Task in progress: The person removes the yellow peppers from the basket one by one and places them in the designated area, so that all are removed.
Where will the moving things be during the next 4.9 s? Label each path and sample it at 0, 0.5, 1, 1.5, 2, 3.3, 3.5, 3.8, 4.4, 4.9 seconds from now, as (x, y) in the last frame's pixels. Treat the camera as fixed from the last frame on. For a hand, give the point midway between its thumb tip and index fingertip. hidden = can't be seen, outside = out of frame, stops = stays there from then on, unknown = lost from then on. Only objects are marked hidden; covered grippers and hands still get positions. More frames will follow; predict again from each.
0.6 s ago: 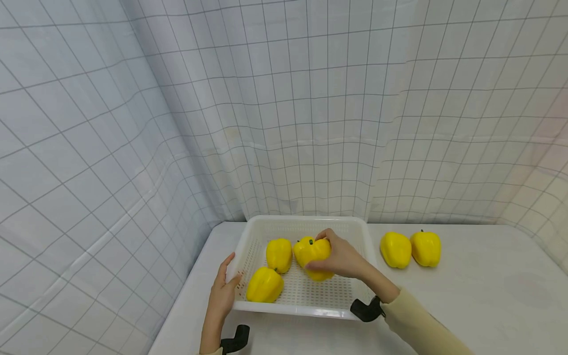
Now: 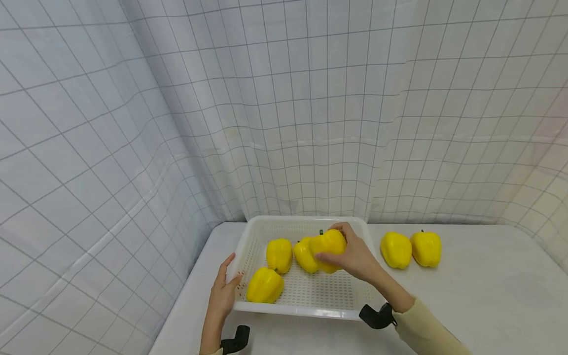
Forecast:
yellow bell pepper: (329, 251) (345, 244) (372, 239) (402, 233) (441, 232) (460, 247) (459, 249) stops
right hand: (314, 242) (333, 235) (363, 231) (394, 227) (434, 224) (457, 240) (456, 242) (456, 243) (454, 246) (469, 242)

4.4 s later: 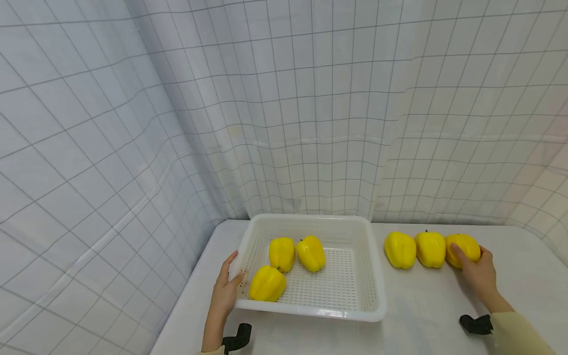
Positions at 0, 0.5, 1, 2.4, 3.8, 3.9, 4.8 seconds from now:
right hand: (460, 247) (476, 243) (438, 225) (312, 231) (295, 243) (295, 244) (297, 249)

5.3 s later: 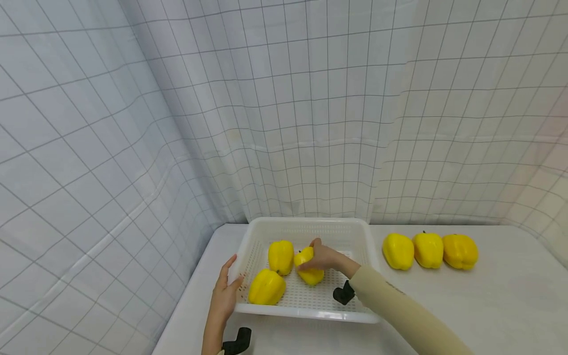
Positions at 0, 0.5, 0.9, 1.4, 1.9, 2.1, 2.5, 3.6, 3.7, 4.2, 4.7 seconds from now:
yellow bell pepper: (309, 266) (309, 270) (306, 269) (306, 261) (307, 253) (309, 250) (318, 247) (366, 252) (371, 255) (396, 264) (410, 274)
right hand: (295, 258) (295, 262) (293, 261) (293, 252) (295, 244) (298, 240) (306, 237) (357, 241) (363, 242) (390, 249) (403, 261)

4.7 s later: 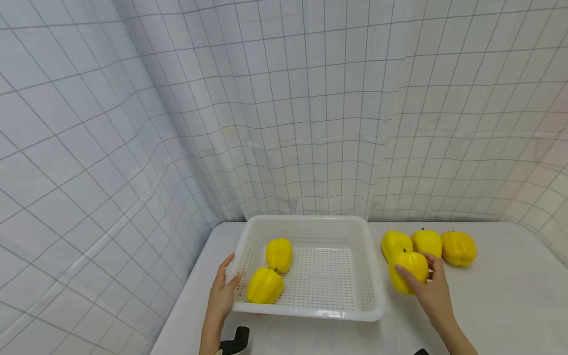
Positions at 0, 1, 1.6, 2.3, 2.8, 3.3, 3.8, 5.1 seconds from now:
yellow bell pepper: (408, 272) (409, 289) stops
right hand: (401, 259) (402, 275) (402, 274) (403, 275) (405, 275) (413, 272) (405, 266) (315, 259)

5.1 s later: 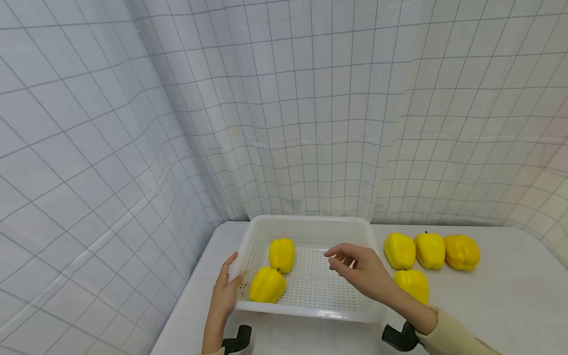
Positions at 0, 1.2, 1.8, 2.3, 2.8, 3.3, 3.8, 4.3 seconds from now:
right hand: (319, 259) (268, 272) (260, 276) stops

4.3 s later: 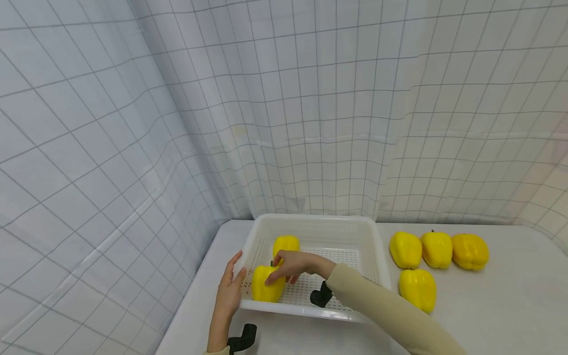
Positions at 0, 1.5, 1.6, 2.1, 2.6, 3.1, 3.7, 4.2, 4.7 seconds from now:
yellow bell pepper: (268, 284) (280, 264) (281, 261) (289, 246) (306, 231) (339, 232) (380, 241) (419, 247) (443, 256)
right hand: (261, 275) (272, 253) (273, 250) (282, 231) (305, 217) (337, 217) (380, 224) (419, 231) (444, 241)

